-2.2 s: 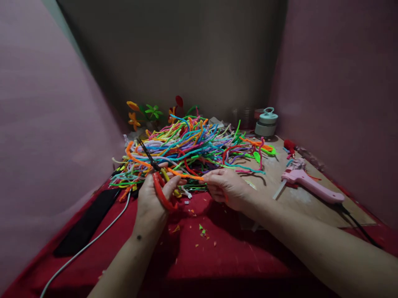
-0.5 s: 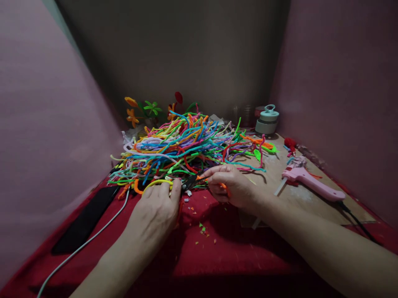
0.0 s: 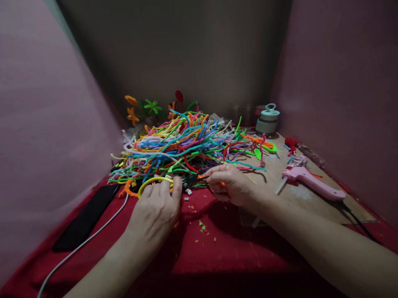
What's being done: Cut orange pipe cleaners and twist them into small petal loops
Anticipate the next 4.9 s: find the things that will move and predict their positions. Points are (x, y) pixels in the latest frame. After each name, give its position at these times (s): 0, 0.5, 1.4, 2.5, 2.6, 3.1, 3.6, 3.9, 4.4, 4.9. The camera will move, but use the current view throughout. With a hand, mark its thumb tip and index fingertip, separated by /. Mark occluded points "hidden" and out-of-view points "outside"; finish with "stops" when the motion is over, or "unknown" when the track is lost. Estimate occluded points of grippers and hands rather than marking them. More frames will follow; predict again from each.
scissors with red and yellow handles: (185, 184) (187, 185) (152, 168) (172, 160) (177, 161) (176, 163) (177, 165) (178, 169) (194, 176) (194, 177)
long orange pipe cleaner: (201, 176) (201, 176) (173, 171) (216, 210) (221, 210) (235, 207) (245, 201) (247, 198) stops
left hand: (168, 197)/(178, 180) (173, 195)/(180, 181) (174, 171)/(165, 167) (193, 167)/(186, 162) (197, 169)/(189, 163) (194, 169)/(187, 159) (196, 172)/(188, 161) (190, 178)/(186, 164) (187, 184)/(191, 172) (185, 185)/(189, 171)
right hand: (210, 183)/(206, 179) (210, 180)/(218, 177) (198, 204)/(193, 207) (199, 189)/(198, 192) (198, 187)/(200, 190) (200, 187)/(199, 188) (199, 184)/(199, 187) (203, 175)/(204, 178) (210, 167)/(210, 172) (210, 168)/(209, 171)

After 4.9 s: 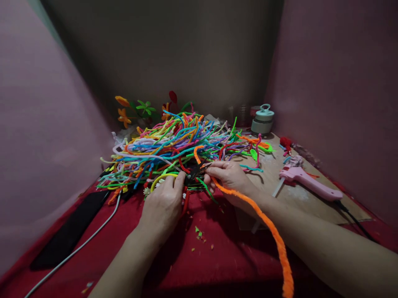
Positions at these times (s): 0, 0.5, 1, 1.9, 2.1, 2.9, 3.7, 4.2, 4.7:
scissors with red and yellow handles: (189, 180) (190, 182) (171, 176) (159, 173) (160, 172) (154, 172) (157, 172) (169, 176) (178, 181)
long orange pipe cleaner: (245, 198) (245, 198) (249, 194) (248, 187) (249, 187) (231, 144) (232, 144) (216, 156) (218, 157)
left hand: (180, 190)/(184, 174) (184, 191)/(188, 179) (184, 183)/(179, 170) (185, 179)/(172, 166) (182, 177)/(172, 164) (179, 174)/(171, 166) (176, 176)/(170, 167) (191, 185)/(178, 168) (195, 190)/(182, 171)
right hand: (205, 171)/(205, 174) (208, 175)/(209, 178) (202, 174)/(201, 173) (191, 189)/(193, 191) (194, 187)/(196, 188) (197, 178)/(195, 173) (203, 170)/(204, 170) (201, 172)/(201, 170) (198, 180)/(200, 175)

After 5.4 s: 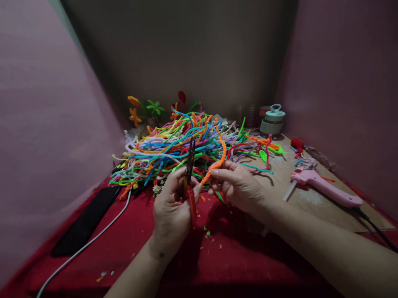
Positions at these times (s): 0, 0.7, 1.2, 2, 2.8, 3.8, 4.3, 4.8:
scissors with red and yellow handles: (189, 180) (191, 180) (199, 186) (199, 184) (199, 184) (201, 185) (188, 176) (183, 175)
long orange pipe cleaner: (223, 157) (226, 155) (229, 149) (230, 141) (229, 136) (231, 133) (228, 141) (224, 151)
left hand: (203, 187)/(193, 170) (198, 188)/(193, 173) (193, 197)/(203, 178) (193, 195)/(201, 180) (192, 195)/(197, 180) (192, 196)/(199, 184) (193, 186)/(192, 172) (204, 186)/(195, 172)
right hand: (211, 174)/(212, 171) (214, 168)/(213, 168) (214, 167)/(213, 169) (216, 166)/(214, 167) (215, 167)/(215, 168) (216, 166)/(218, 166) (216, 168)/(215, 168) (215, 171)/(213, 170)

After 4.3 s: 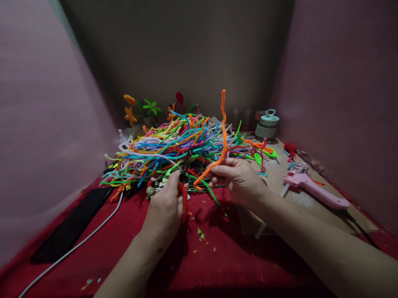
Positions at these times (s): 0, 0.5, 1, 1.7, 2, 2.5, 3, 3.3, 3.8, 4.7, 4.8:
scissors with red and yellow handles: (183, 178) (179, 177) (180, 178) (184, 182) (186, 181) (194, 184) (196, 186) (197, 186) (196, 187) (162, 174) (160, 175)
long orange pipe cleaner: (225, 143) (220, 153) (222, 156) (220, 157) (224, 155) (227, 150) (228, 150) (228, 150) (228, 150) (249, 178) (245, 241)
left hand: (188, 188)/(188, 174) (199, 188)/(190, 173) (199, 190)/(191, 174) (202, 196)/(196, 180) (189, 193)/(187, 172) (189, 201)/(198, 179) (189, 200)/(199, 182) (190, 199)/(199, 184) (190, 199)/(200, 184) (186, 184)/(179, 170) (187, 184)/(177, 169)
right hand: (212, 170)/(211, 170) (210, 173)/(209, 172) (205, 180)/(201, 181) (205, 179)/(205, 178) (207, 173)/(205, 171) (212, 168)/(211, 164) (213, 169)/(217, 163) (212, 171)/(217, 164) (213, 170)/(217, 164) (200, 200)/(196, 198) (200, 200)/(195, 200)

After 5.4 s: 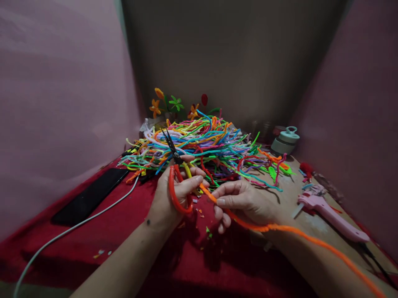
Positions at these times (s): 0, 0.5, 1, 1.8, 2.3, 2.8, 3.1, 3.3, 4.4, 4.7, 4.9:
scissors with red and yellow handles: (177, 164) (192, 165) (183, 162) (189, 167) (210, 184) stops
long orange pipe cleaner: (269, 228) (280, 212) (280, 194) (258, 154) (258, 153) (260, 152) (262, 152) (262, 153) (258, 154) stops
left hand: (204, 176)/(194, 158) (209, 179)/(204, 165) (208, 174)/(199, 161) (211, 178)/(202, 167) (204, 196)/(217, 178) (200, 196)/(213, 180) (200, 198)/(214, 180) (201, 197)/(214, 180) (198, 195)/(210, 179) (196, 193)/(208, 178) (195, 193)/(207, 179)
right hand: (218, 203)/(212, 203) (224, 196)/(216, 191) (223, 187)/(214, 182) (225, 180)/(223, 178) (232, 172)/(230, 171) (234, 171)/(232, 169) (235, 171)/(233, 169) (234, 170)/(234, 168) (233, 172)/(233, 169) stops

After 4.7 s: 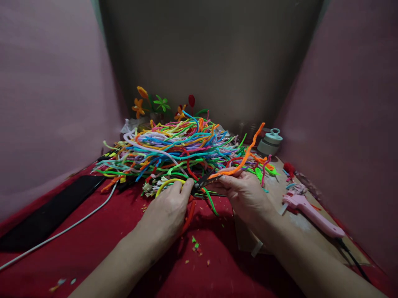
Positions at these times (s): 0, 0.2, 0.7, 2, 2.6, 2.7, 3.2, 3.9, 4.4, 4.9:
scissors with red and yellow handles: (196, 188) (197, 188) (197, 187) (196, 187) (197, 187) (197, 187) (196, 186) (197, 189) (191, 185) (188, 180)
long orange pipe cleaner: (246, 157) (244, 158) (243, 158) (234, 161) (234, 161) (235, 161) (237, 156) (234, 158) (238, 154) (235, 160)

